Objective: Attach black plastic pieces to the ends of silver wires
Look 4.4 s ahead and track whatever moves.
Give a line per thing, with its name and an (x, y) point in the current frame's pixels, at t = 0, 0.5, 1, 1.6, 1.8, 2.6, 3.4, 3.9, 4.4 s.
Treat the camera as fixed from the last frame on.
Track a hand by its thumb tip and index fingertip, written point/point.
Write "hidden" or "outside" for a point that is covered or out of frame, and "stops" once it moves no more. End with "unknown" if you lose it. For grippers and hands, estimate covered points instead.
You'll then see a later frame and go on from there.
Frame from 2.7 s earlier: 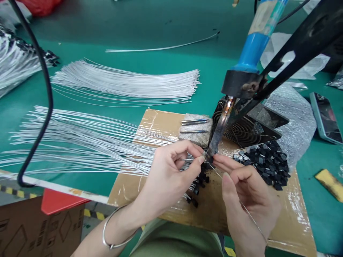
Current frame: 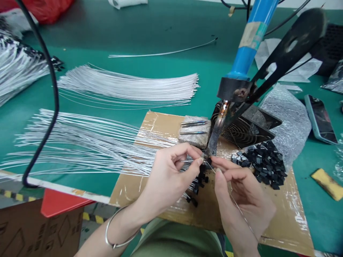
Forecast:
right hand: (217, 171)/(219, 183) (217, 171)/(217, 183) (216, 172)/(217, 183) (214, 173)/(215, 182) (215, 172)/(215, 181) (213, 172)/(213, 180) stops

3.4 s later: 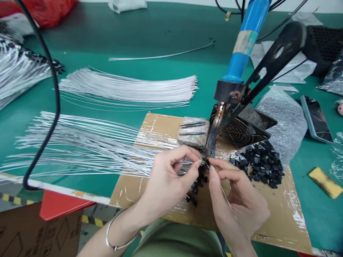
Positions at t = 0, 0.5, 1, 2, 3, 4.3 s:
thin solder wire: (227, 201) (228, 199) (227, 198) (228, 198) (283, 209) hidden
left hand: (199, 161)/(200, 168) (199, 161)/(198, 166) (201, 160)/(199, 164) (200, 160)/(198, 164) (167, 139)/(171, 141) (162, 148)/(156, 156)
right hand: (211, 172)/(212, 179) (212, 170)/(212, 179) (211, 169)/(211, 178) (211, 169)/(211, 178) (262, 172)/(268, 181) unknown

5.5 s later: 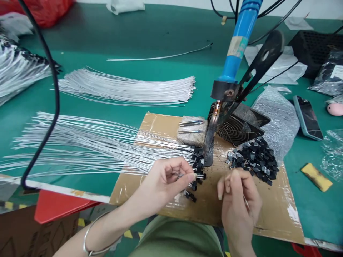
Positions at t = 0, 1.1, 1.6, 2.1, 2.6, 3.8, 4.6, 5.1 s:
thin solder wire: (246, 202) (228, 196) (228, 192) (227, 193) (227, 192) (228, 194) (228, 195) (231, 191)
right hand: (233, 174)/(223, 186) (204, 177)/(199, 180) (205, 179)/(200, 183) (205, 176)/(199, 179) (207, 176)/(200, 178) (207, 174)/(200, 180) (204, 178)/(201, 177) (204, 178)/(200, 183)

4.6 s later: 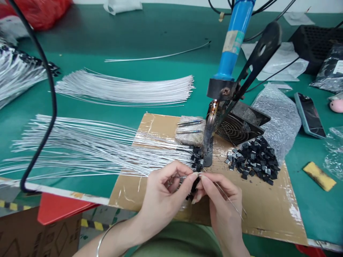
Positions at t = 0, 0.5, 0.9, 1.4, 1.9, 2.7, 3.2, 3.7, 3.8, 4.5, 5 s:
thin solder wire: (227, 196) (231, 193) (228, 193) (235, 198) (253, 207) (267, 210) (238, 198) (232, 199) (232, 200) (231, 206) (230, 206)
small black plastic piece: hidden hidden hidden hidden hidden (235, 170) (203, 174) stops
right hand: (203, 179)/(199, 179) (203, 179)/(199, 184) (204, 177)/(199, 180) (215, 174)/(208, 173) (232, 168)/(231, 169) (235, 173)/(235, 172) (208, 170)/(208, 174) (204, 172)/(202, 177) (205, 174)/(203, 174) (209, 179)/(203, 169) (208, 178)/(203, 168)

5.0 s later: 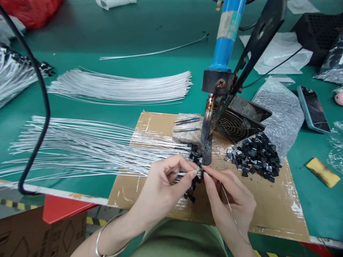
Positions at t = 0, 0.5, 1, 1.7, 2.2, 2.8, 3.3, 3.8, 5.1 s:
thin solder wire: (229, 206) (228, 197) (224, 191) (227, 191) (227, 191) (225, 190) (225, 191) stops
silver wire: (106, 169) (106, 162) (107, 153) (106, 151) (105, 152) (103, 153) (102, 153) stops
small black plastic piece: (200, 171) (200, 163) (198, 157) stops
left hand: (197, 170)/(195, 178) (198, 165)/(195, 171) (196, 156)/(194, 161) (196, 153)/(195, 156) (196, 153)/(194, 157) (196, 154)/(194, 158) (196, 155)/(194, 158) (196, 155)/(194, 158) (197, 155)/(195, 161)
right hand: (207, 177)/(201, 167) (225, 176)/(218, 178) (212, 169)/(213, 181) (212, 169)/(215, 181) (211, 169)/(214, 182) (213, 168)/(214, 180) (212, 167)/(212, 180) (211, 167)/(212, 178) (209, 168)/(209, 178)

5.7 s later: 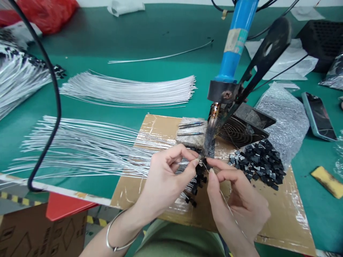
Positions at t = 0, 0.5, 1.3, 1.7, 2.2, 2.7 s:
right hand: (211, 175)/(211, 184) (210, 173)/(210, 180) (210, 172)/(209, 177) (211, 172)/(209, 177) (210, 172)/(209, 175) (209, 172)/(210, 179)

